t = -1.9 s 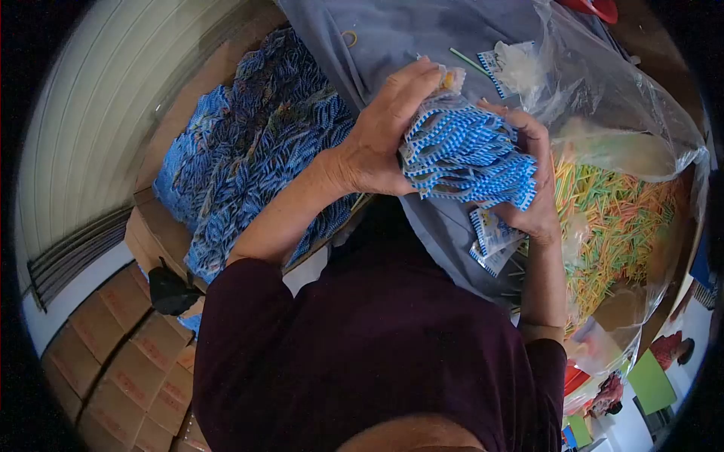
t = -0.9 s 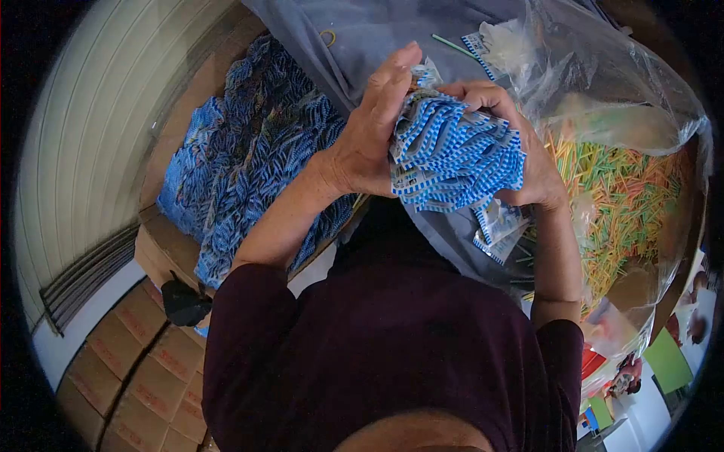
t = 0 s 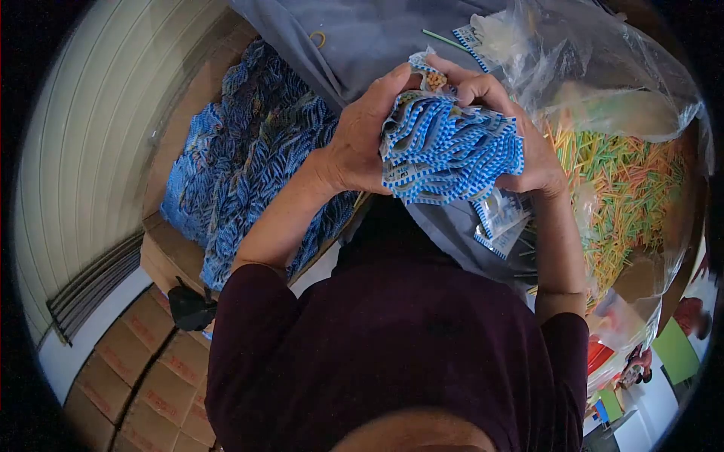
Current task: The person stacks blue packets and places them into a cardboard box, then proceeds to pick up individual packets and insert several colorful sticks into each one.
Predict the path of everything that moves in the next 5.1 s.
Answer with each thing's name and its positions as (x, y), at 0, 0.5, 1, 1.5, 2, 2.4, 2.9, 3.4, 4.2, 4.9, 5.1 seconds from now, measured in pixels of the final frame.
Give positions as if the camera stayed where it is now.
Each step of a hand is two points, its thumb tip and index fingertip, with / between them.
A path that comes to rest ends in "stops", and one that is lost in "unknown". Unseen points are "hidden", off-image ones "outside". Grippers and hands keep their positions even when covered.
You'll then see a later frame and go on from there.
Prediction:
stack of blue packets: (450, 147) (447, 145) (449, 143) (450, 139) (462, 118) (465, 113) (464, 127) (244, 141) (251, 150) (248, 146) hidden
left hand: (427, 179)/(403, 67) (428, 172)/(395, 59) (434, 175)/(418, 63) (422, 183)/(419, 48) (423, 190)/(443, 49) (422, 191)/(444, 50) (444, 178)/(406, 61) (266, 170)/(198, 128) (245, 138)/(241, 134) (239, 142)/(234, 134) (253, 136)/(248, 128)
right hand: (478, 181)/(458, 97) (460, 177)/(449, 92) (464, 178)/(453, 95) (463, 177)/(479, 81) (458, 176)/(482, 82) (466, 167)/(485, 74) (477, 163)/(492, 108) (293, 139)/(255, 92) (264, 155)/(259, 131) (253, 135)/(240, 110) (255, 149)/(249, 139)

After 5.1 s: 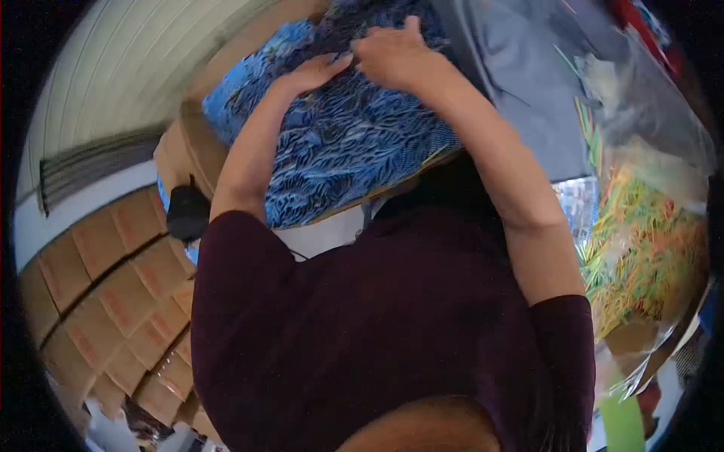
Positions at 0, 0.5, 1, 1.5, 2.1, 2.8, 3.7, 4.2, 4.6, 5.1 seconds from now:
blue and white candy packet: (562, 217) (562, 217) (562, 217) (562, 217) (590, 204) (594, 200) (619, 218) (622, 225) (645, 264) (654, 275)
left hand: (343, 64)/(335, 57) (367, 39)/(343, 13) (585, 61)/(590, 51) (604, 85)/(610, 90) (571, 232)/(586, 218) (584, 211)/(597, 208) (617, 219)/(625, 219) (617, 231)/(615, 223) (638, 268)/(640, 264) (646, 281)/(652, 273)
right hand: (362, 65)/(356, 55) (566, 202)/(571, 178) (598, 289)/(611, 273) (627, 275)/(640, 261) (639, 254)/(650, 249) (662, 297)/(666, 273) (665, 289)/(664, 260) (671, 315)/(676, 275) (670, 308)/(676, 261) (680, 316)/(685, 260)

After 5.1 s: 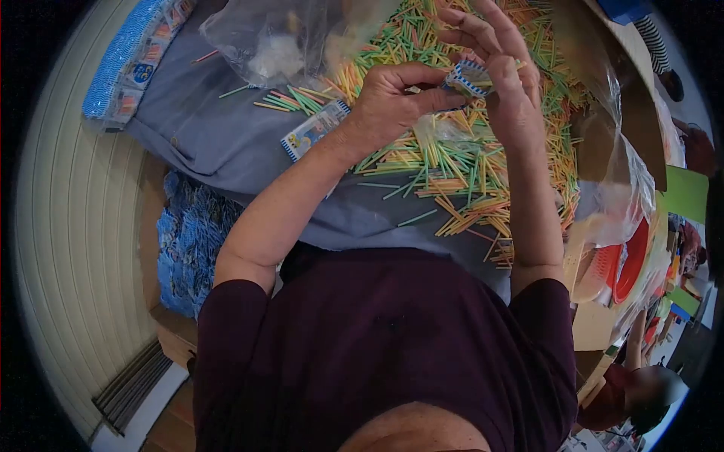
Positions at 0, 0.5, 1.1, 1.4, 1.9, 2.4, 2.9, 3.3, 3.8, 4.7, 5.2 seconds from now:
blue and white candy packet: (458, 82) (436, 106) (388, 102) (391, 110) (247, 131) (239, 138) stops
blue and white candy packet: (311, 132) (311, 132) (311, 132) (311, 132) (311, 132) (329, 135) (342, 139) (341, 145) (442, 108) (419, 93) (447, 99)
bunch of colorful sticks: (489, 75) (451, 98) hidden hidden hidden hidden hidden hidden hidden hidden hidden
bunch of colorful sticks: hidden hidden hidden hidden hidden hidden (544, 86) (551, 93) (519, 102) (429, 85) hidden
left hand: (456, 102)/(459, 84) (434, 115)/(441, 96) (393, 90)/(404, 94) (388, 124)/(389, 115) (251, 141)/(247, 100) (334, 163)/(334, 153) (332, 143)/(331, 133) (330, 157)/(329, 146) (433, 121)/(432, 110) (403, 101)/(413, 87) (428, 110)/(422, 55)
right hand: (493, 51)/(430, 19) (482, 66)/(405, 28) (410, 117)/(404, 83) (382, 120)/(388, 99) (499, 108)/(500, 72) (525, 97)/(532, 80) (506, 79)/(509, 62) (512, 73)/(508, 60) (538, 88)/(444, 70) (478, 57)/(444, 13) (444, 104)/(444, 86)

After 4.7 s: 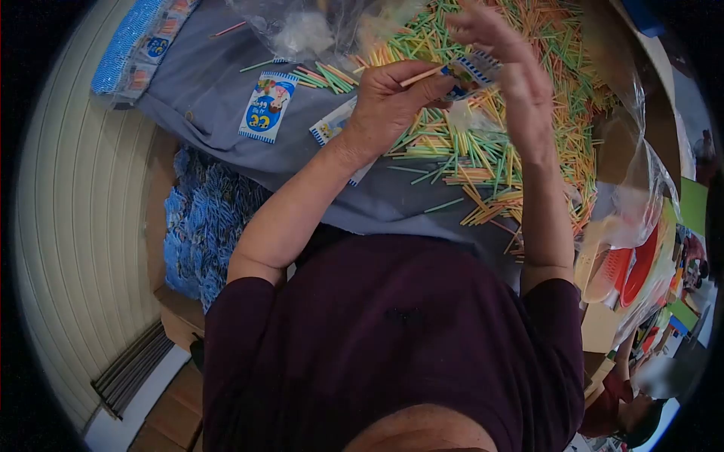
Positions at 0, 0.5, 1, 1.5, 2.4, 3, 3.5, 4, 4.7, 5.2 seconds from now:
blue and white candy packet: (464, 78) (489, 87) (281, 104) stops
blue and white candy packet: (331, 124) (331, 124) (331, 124) (370, 118) (377, 129) (375, 136) (374, 137) (404, 125) (509, 98) (524, 78)
bunch of colorful sticks: hidden hidden hidden hidden (567, 88) (572, 100) (523, 79) (567, 78) (592, 101) (560, 82)
left hand: (446, 84)/(455, 72) (467, 96)/(466, 41) (277, 106)/(280, 90) (371, 148)/(371, 143) (359, 143)/(360, 139) (357, 144)/(357, 139) (359, 146)/(354, 135) (381, 133)/(381, 120) (494, 110)/(493, 101) (510, 93)/(512, 82)
right hand: (531, 50)/(493, 3) (485, 92)/(488, 74) (528, 86)/(541, 77) (554, 81)/(557, 78) (571, 67)/(540, 61) (549, 87)/(541, 69) (524, 80)/(520, 62) (569, 69)/(567, 87) (591, 73)/(543, 51) (583, 50)/(538, 14)

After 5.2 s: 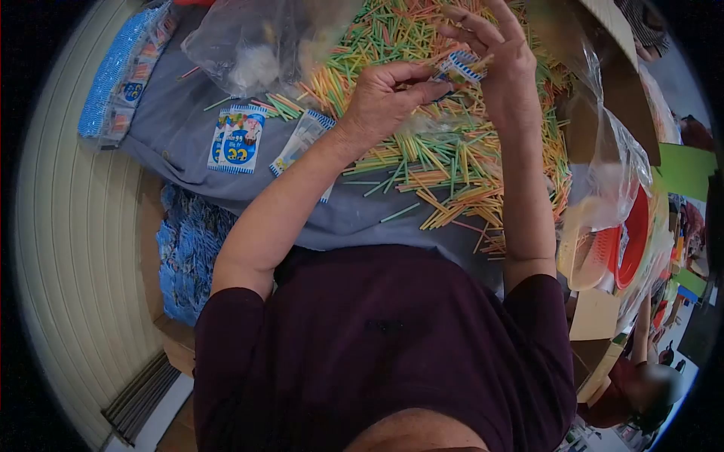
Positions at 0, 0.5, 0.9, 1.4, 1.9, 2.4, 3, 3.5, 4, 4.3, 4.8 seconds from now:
blue and white candy packet: (452, 71) (394, 59) (243, 141) (237, 145) stops
blue and white candy packet: (300, 141) (300, 141) (300, 141) (307, 141) (315, 145) (311, 144) (322, 152) (416, 104) (430, 96) (434, 71) (393, 105)
bunch of colorful sticks: hidden hidden hidden hidden hidden (529, 67) (518, 67) (502, 76) (476, 83) (467, 58) hidden
left hand: (441, 90)/(444, 79) (397, 77)/(403, 62) (233, 147)/(237, 136) (323, 168)/(322, 164) (322, 160)/(324, 153) (308, 173)/(310, 162) (314, 167)/(315, 160) (402, 116)/(397, 107) (419, 105)/(419, 93) (426, 77)/(427, 66) (395, 83)/(407, 78)
right hand: (493, 23)/(447, 1) (478, 36)/(454, 22) (506, 76)/(516, 74) (511, 72)/(512, 58) (479, 80)/(489, 64) (519, 62)/(517, 55) (499, 47)/(485, 49) (533, 50)/(463, 42) (455, 69)/(402, 64) (490, 20)/(411, 17) (386, 96)/(373, 49)

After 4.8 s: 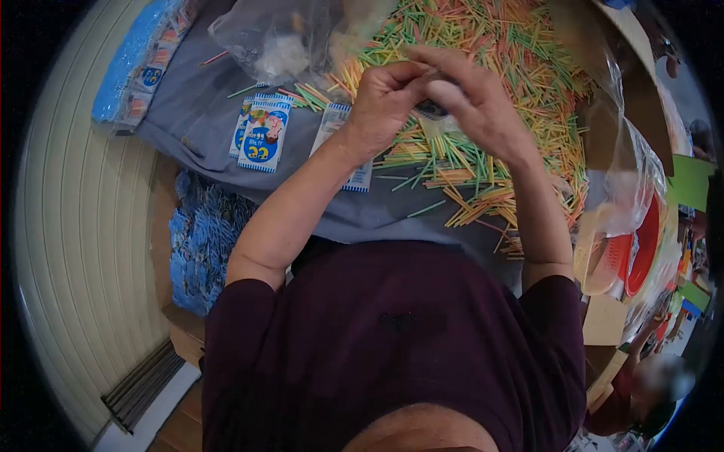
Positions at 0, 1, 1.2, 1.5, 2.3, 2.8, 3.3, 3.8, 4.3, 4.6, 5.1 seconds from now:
blue and white candy packet: (432, 102) (266, 127) (265, 143) stops
blue and white candy packet: (331, 127) (331, 127) (331, 127) (345, 142) (363, 135) (356, 135) (347, 140) (362, 130) (342, 133) (361, 140) (361, 162)
bunch of colorful sticks: hidden hidden hidden hidden (529, 66) (561, 66) (527, 81) (527, 72) (527, 66) (560, 81) (545, 91)
left hand: (433, 81)/(444, 77) (268, 127)/(265, 117) (323, 139)/(312, 120) (364, 167)/(364, 153) (359, 156)/(361, 148) (348, 164)/(357, 160) (343, 145)/(344, 141) (353, 150)/(354, 146) (354, 148)/(353, 146) (359, 160)/(361, 152) (354, 161)/(352, 159)
right hand: (426, 92)/(413, 45) (491, 86)/(517, 59) (501, 78)/(519, 68) (516, 74)/(521, 60) (509, 66)/(512, 49) (536, 46)/(517, 44) (529, 53)/(476, 51) (521, 97)/(511, 71) (517, 63)/(520, 48) (543, 66)/(537, 69) (539, 68)/(517, 71)

